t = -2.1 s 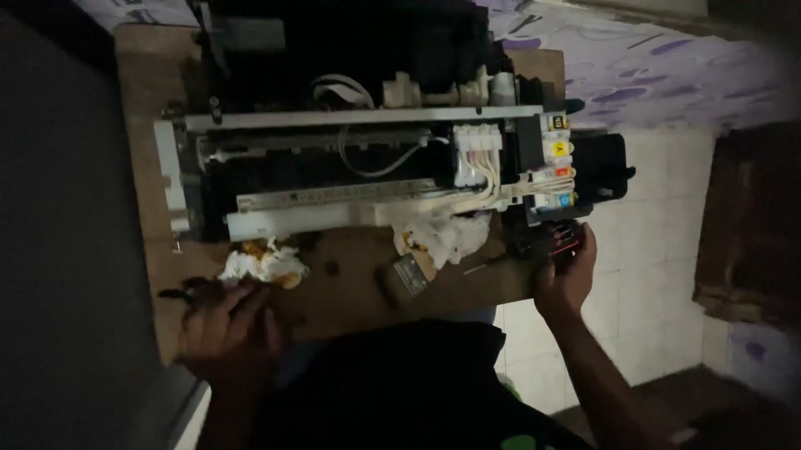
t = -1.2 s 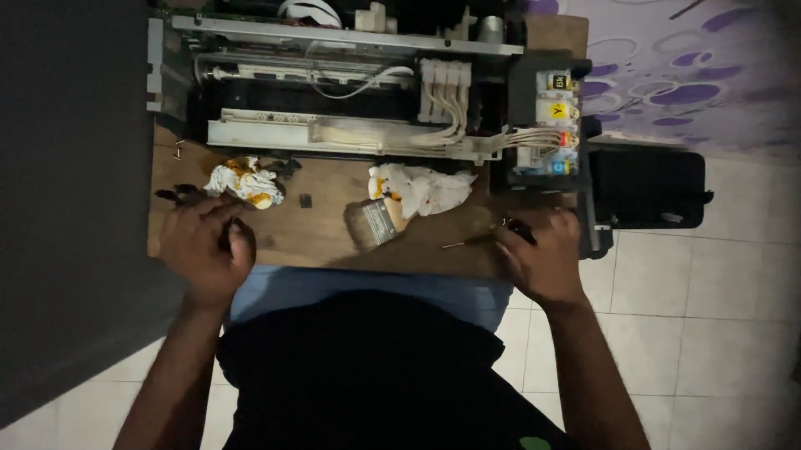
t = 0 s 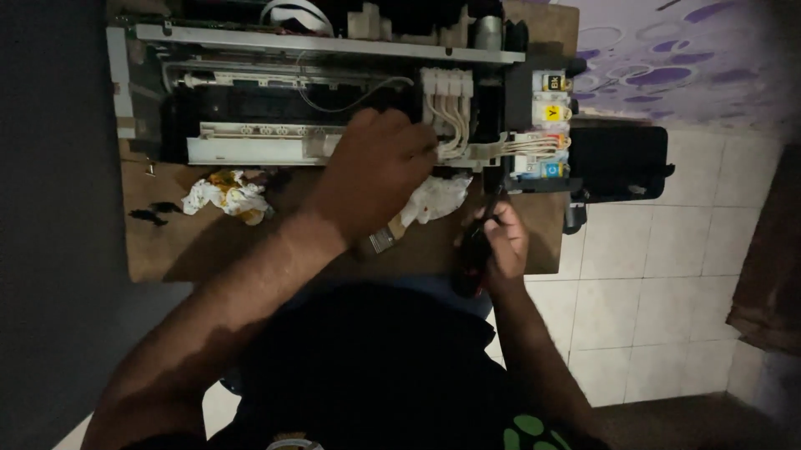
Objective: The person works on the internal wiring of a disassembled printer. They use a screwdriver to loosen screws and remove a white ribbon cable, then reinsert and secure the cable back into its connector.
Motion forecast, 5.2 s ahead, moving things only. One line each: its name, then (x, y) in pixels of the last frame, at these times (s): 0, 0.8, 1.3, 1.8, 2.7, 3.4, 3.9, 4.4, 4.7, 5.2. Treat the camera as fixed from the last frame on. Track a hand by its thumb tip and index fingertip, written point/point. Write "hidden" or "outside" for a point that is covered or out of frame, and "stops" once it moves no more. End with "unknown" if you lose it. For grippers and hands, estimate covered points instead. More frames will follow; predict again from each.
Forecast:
black and red screwdriver: (476, 247) (478, 253) (477, 251) (478, 252) (479, 251) (483, 256) (479, 250) (576, 230) (568, 175) (550, 57)
left hand: (438, 155)/(427, 159) (441, 142)/(442, 139) (411, 138)/(437, 100) (347, 222)/(371, 152) (309, 123)/(333, 124) (310, 135)/(332, 129) (337, 161)/(340, 147) (378, 162)/(393, 147) (446, 152)/(412, 157) (439, 155)/(420, 158)
right hand: (490, 220)/(481, 215) (492, 220)/(482, 213) (494, 221)/(489, 217) (494, 222)/(488, 214) (495, 223)/(486, 216) (499, 225)/(488, 218) (486, 219)/(479, 209) (566, 231)/(567, 199) (556, 88)/(515, 63) (500, 21)/(481, 32)

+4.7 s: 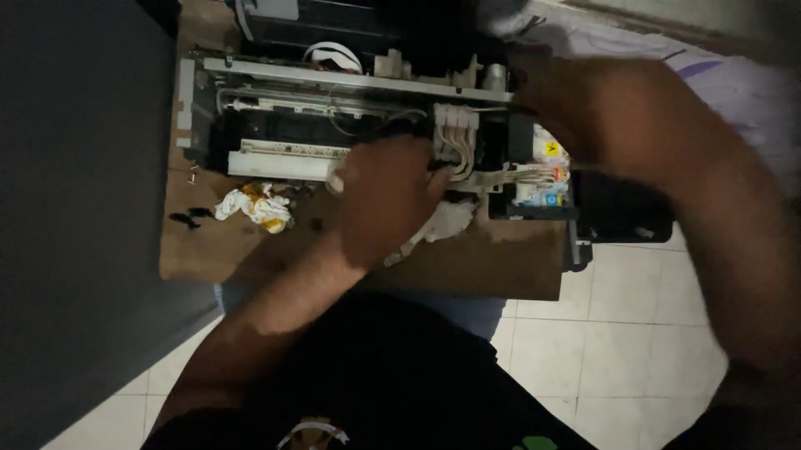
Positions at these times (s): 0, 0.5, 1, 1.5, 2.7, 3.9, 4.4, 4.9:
black and red screwdriver: (562, 199) (532, 78) (521, 57) (528, 49) (547, 56) (615, 129) (542, 299) (521, 287)
white ink tube ribbon with dampers: (458, 156) (454, 152) (455, 153) (455, 150) (453, 148) (454, 147) (457, 134) (464, 140)
left hand: (453, 175)/(423, 179) (447, 179)/(430, 181) (443, 181)/(431, 183) (444, 186)/(433, 184) (440, 182)/(433, 180) (445, 180)/(440, 178) (451, 151)/(452, 147) (469, 185)/(474, 150)
right hand: (548, 124)/(513, 103) (503, 69)/(487, 78) (478, 66)/(452, 79) (484, 69)/(465, 74) (497, 69)/(477, 72) (576, 108)/(557, 108) (517, 273)/(507, 263) (501, 251)/(492, 237)

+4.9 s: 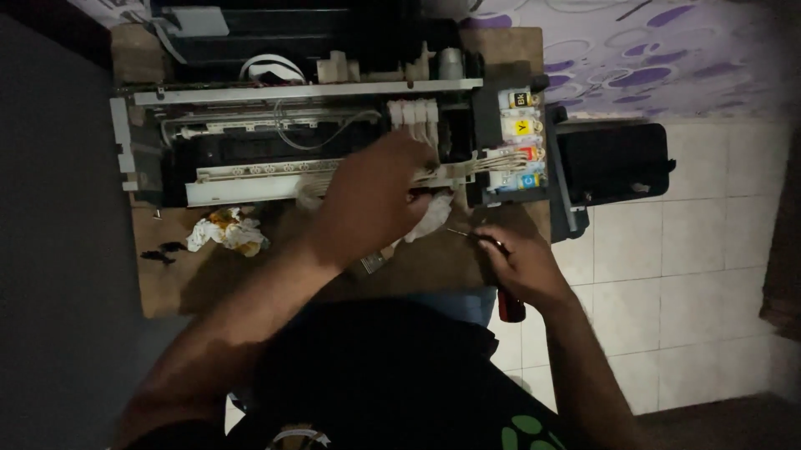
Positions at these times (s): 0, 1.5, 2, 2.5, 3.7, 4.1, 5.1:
white ink tube ribbon with dampers: (421, 140) (426, 139) (423, 160) (406, 225) (400, 230) (392, 242) (386, 244)
left hand: (432, 186)/(433, 149) (448, 162)/(433, 153) (427, 125)/(423, 137) (449, 186)/(449, 187) (384, 215)/(381, 212) (392, 237)/(381, 252) (386, 239)/(367, 259)
right hand: (483, 241)/(473, 227) (480, 235)/(475, 218) (484, 234)/(494, 207) (430, 195)/(424, 147) (435, 235)/(433, 182) (392, 274)/(399, 198) (400, 219)/(388, 197)

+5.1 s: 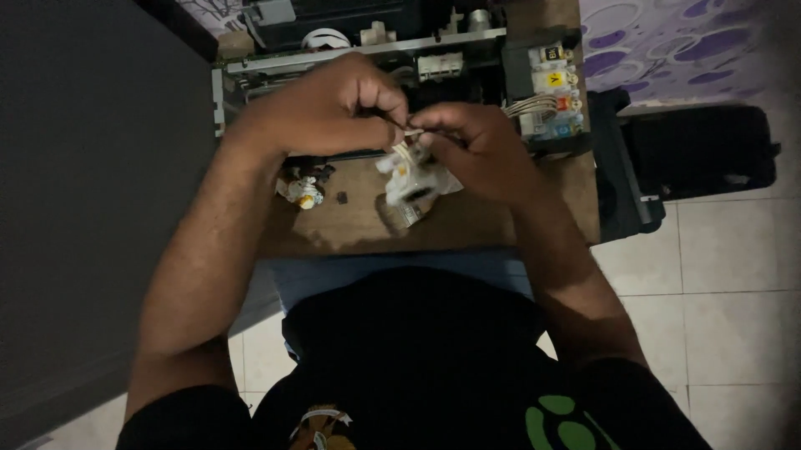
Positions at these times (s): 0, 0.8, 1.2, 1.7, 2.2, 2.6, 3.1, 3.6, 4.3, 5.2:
white ink tube ribbon with dampers: (407, 153) (400, 159) (414, 140) (419, 122) (405, 89) (380, 56) (399, 93) (396, 107) (401, 120) (400, 112)
left hand: (401, 133)/(386, 153) (391, 144)/(404, 146) (404, 130)/(407, 145) (383, 132)/(412, 125) (341, 118)/(353, 109) (325, 103)/(325, 107) (350, 118)/(349, 90) (346, 138)/(358, 121) (346, 150)/(336, 143) (333, 143)/(355, 109)
right hand: (422, 137)/(413, 120) (421, 146)/(406, 124) (465, 152)/(457, 161) (390, 185)/(428, 102) (390, 150)/(416, 71) (379, 104)/(393, 29) (417, 93)/(425, 73) (430, 81)/(386, 41) (423, 108)/(421, 84) (444, 80)/(434, 29)

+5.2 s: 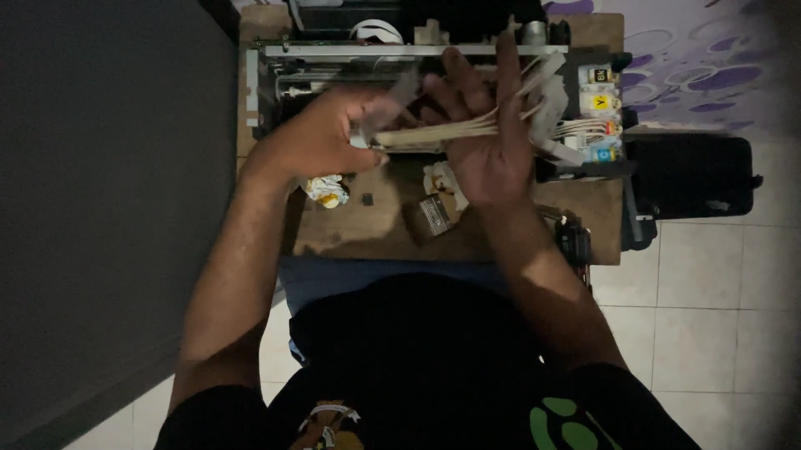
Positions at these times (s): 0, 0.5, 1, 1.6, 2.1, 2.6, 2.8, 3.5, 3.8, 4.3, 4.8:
white ink tube ribbon with dampers: (463, 126) (449, 113) (497, 115) (512, 147) (512, 148) (510, 159) (517, 157) (480, 141) (460, 131) (435, 127) (462, 136)
left hand: (389, 151)/(418, 118) (388, 140)/(400, 90) (448, 142)/(457, 114) (513, 144)/(522, 132) (506, 146)/(517, 135) (502, 162)/(520, 154) (510, 176)/(519, 154) (482, 163)/(486, 149) (443, 143)/(479, 120) (414, 123)/(444, 113) (428, 134)/(455, 142)
right hand: (515, 99)/(507, 43) (493, 87)/(492, 34) (478, 106)/(484, 42) (489, 159)/(476, 114) (514, 240)/(510, 223) (523, 163)/(518, 124) (540, 136)/(541, 110) (486, 108)/(508, 70) (480, 97)/(491, 60) (480, 83)/(486, 54) (493, 90)/(494, 59)

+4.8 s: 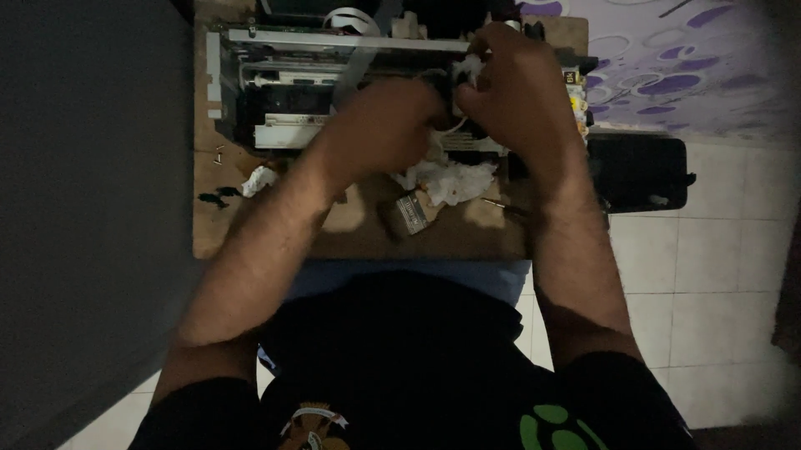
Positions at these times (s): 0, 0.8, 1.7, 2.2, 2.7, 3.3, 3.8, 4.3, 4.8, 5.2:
white ink tube ribbon with dampers: (444, 132) (443, 130) (449, 120) (444, 126) (445, 117) (444, 111) (454, 112) (444, 109) (449, 121) (414, 153)
left hand: (412, 130)/(437, 139) (406, 128)/(433, 135) (412, 135)/(431, 139) (413, 134)/(435, 133) (420, 122)/(428, 129) (425, 119)/(443, 106) (432, 112)/(452, 105) (423, 124)/(444, 127) (431, 135)/(448, 142) (385, 183)/(376, 194)
right hand: (476, 87)/(477, 55) (458, 84)/(463, 53) (464, 85)/(463, 50) (448, 93)/(452, 58) (467, 86)/(454, 71) (476, 97)/(487, 55) (454, 97)/(457, 53) (466, 81)/(454, 46) (463, 67)/(461, 58) (458, 173)/(459, 153)

